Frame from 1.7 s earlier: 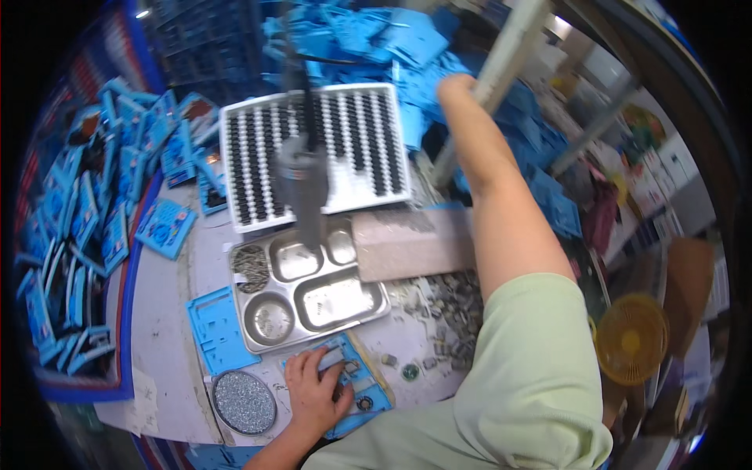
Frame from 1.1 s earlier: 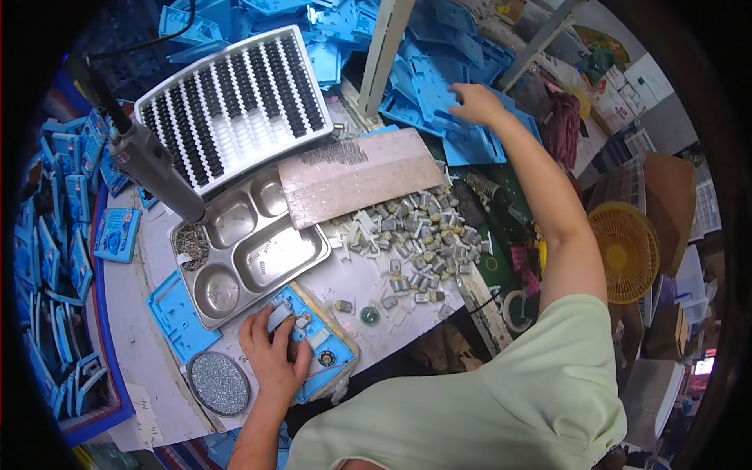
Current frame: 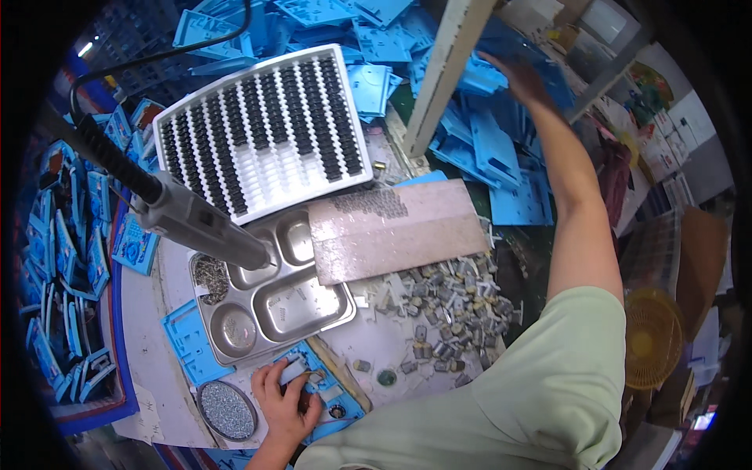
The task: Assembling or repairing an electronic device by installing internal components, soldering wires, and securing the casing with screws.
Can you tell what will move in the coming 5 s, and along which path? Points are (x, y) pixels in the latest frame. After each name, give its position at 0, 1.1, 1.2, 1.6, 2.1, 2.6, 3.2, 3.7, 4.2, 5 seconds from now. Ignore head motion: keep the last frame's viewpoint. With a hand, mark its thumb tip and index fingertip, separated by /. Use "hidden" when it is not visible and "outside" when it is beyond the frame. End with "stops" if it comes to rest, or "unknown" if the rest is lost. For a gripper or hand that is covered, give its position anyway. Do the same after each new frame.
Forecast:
blue plastic back cover: hidden (476, 133) (487, 114) (569, 170) (230, 392) (375, 286) (310, 384) (305, 388) (308, 384) (301, 389)
left hand: (312, 399)/(303, 379) (305, 392)/(300, 370) (307, 391)/(299, 370) (304, 388)/(298, 373) (191, 412)/(187, 365) (321, 436)/(311, 422) (304, 422)/(265, 387) (297, 426)/(266, 400) (294, 429)/(277, 401) (306, 438)/(282, 403)
right hand: (508, 76)/(480, 54) (489, 156)/(497, 138) (498, 129)/(507, 119) (643, 154)/(629, 125) (257, 335)/(253, 268) (431, 324)/(411, 295) (357, 403)/(356, 365) (345, 398)/(325, 374) (349, 397)/(324, 369) (326, 418)/(297, 401)

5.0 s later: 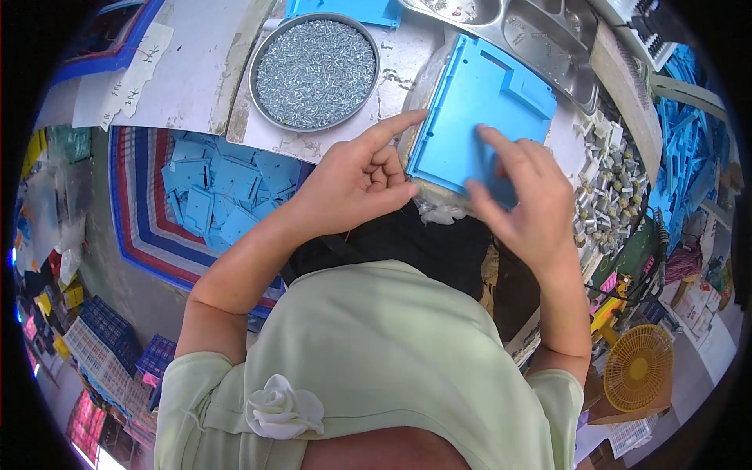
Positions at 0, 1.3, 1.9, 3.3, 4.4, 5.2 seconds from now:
blue plastic back cover: (483, 120) (490, 124) (482, 125) (499, 122) stops
left hand: (408, 187)/(422, 117) (436, 169)/(477, 141) (438, 198)/(485, 161) (361, 68)/(350, 66) (429, 76)/(405, 67) (501, 182)/(505, 172)
right hand: (479, 180)/(487, 126) (536, 133)/(539, 128) (523, 140)/(531, 124) (533, 50)/(540, 47) (453, 13)/outside (347, 17)/(353, 14)

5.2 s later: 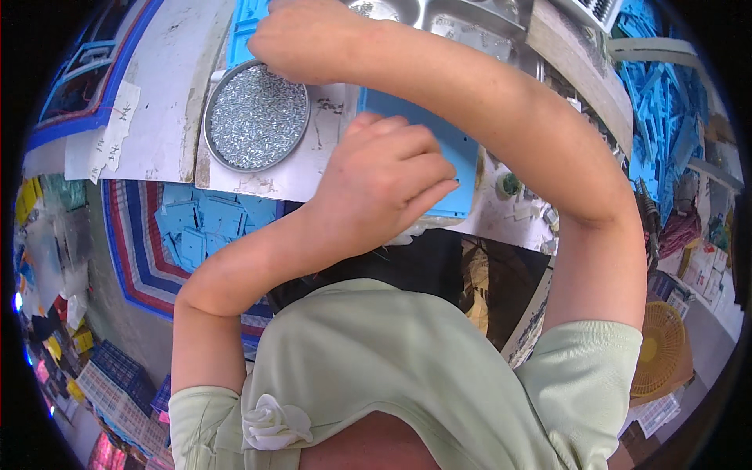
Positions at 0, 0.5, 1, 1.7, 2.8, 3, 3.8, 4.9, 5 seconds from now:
gray electric screwdriver: hidden hidden hidden hidden (630, 217) (628, 216) (623, 221) (600, 239) (614, 222)
left hand: (440, 186)/(440, 176) (415, 178)/(423, 158) (256, 132)/(244, 132) (418, 213)/(423, 208) (421, 182)/(420, 175) (419, 180)/(416, 175) (414, 180)/(413, 177) (413, 175)/(415, 164) (413, 175)/(415, 165)
right hand: (277, 59)/(284, 54) (479, 147)/(490, 140) (477, 146)/(483, 140) (422, 216)/(424, 194) (687, 345)/(685, 226) (691, 346)/(689, 230) (667, 274)/(659, 184) (536, 233)/(545, 202) (561, 227)/(563, 196)

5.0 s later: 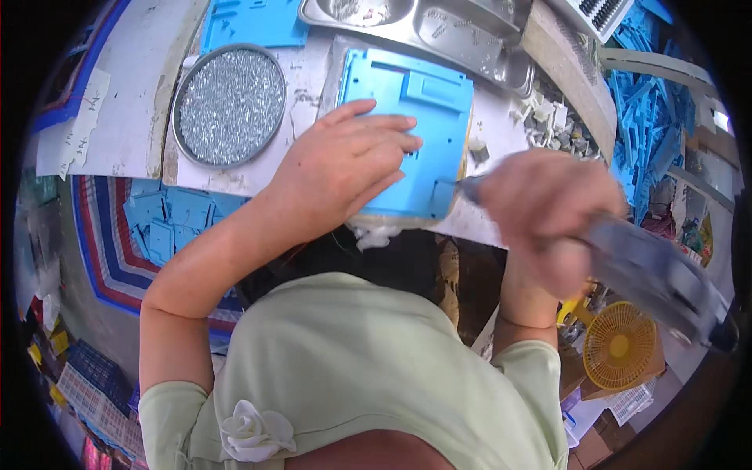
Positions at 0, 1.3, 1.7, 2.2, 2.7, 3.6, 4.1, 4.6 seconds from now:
gray electric screwdriver: (605, 247) (598, 198) (587, 185) (564, 199) (589, 179) outside outside (504, 130)
left hand: (393, 174)/(396, 163) (375, 176)/(383, 165) (381, 183)/(379, 173) (379, 177)/(379, 167) (380, 171)/(369, 158) (265, 87)/(242, 92) (335, 151)/(315, 129) (344, 184)/(321, 161)
right hand: (558, 253)/(556, 215) (637, 323)/(622, 222) (607, 265)/(573, 169) (549, 232)/(529, 163) (638, 282)/(603, 172) outside outside (674, 237)/(526, 89)

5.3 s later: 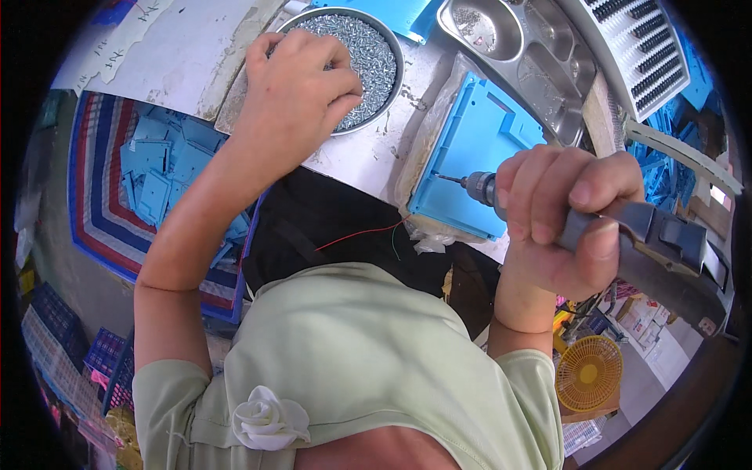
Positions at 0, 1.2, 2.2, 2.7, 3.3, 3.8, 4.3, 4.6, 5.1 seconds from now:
gray electric screwdriver: (611, 233) (564, 322) (636, 240) (640, 296) (668, 246) (693, 170) stops
blue device housing with black compartment: hidden hidden hidden hidden hidden hidden (527, 114) (491, 170) (480, 160)
left hand: (353, 102)/(350, 81) (363, 158)/(412, 120) (458, 188)/(489, 175) (495, 121)/(528, 108) (114, 123)/(99, 121) unknown
right hand: (619, 238)/(582, 188) (494, 339)/(508, 274) (627, 218)/(616, 204) (653, 311)/(652, 281) (663, 226)/(655, 208) (682, 207)/(708, 223) (540, 141)/(511, 123) (522, 167)/(518, 178) (516, 159)/(512, 157)

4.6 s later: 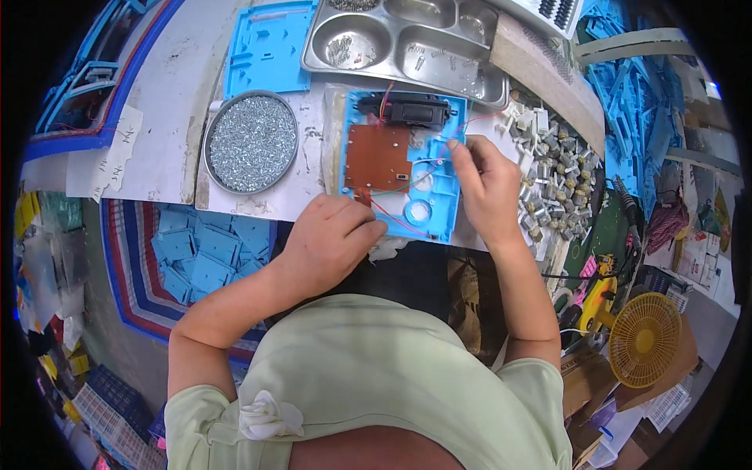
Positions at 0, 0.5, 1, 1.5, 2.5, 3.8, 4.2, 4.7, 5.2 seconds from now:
blue device housing with black compartment: (402, 162) (391, 157) (389, 150) (385, 152) (398, 147) stops
small white plastic part: hidden hidden hidden hidden hidden hidden (506, 163) (530, 189) (463, 178)
left hand: (370, 242)/(381, 225) (371, 239)/(372, 228) (394, 247)/(408, 229) (343, 267)/(339, 259) (339, 247)/(344, 233) (332, 242)/(340, 224) (328, 242)/(338, 222) (434, 52)/(430, 49) (417, 153)/(416, 147)
right hand: (447, 146)/(456, 159) (439, 141)/(443, 142) (411, 237)/(411, 202) (352, 233)/(358, 214) outside (483, 198)/(478, 170) (516, 172)/(510, 153) (525, 194)/(532, 180) (465, 203)/(481, 175)

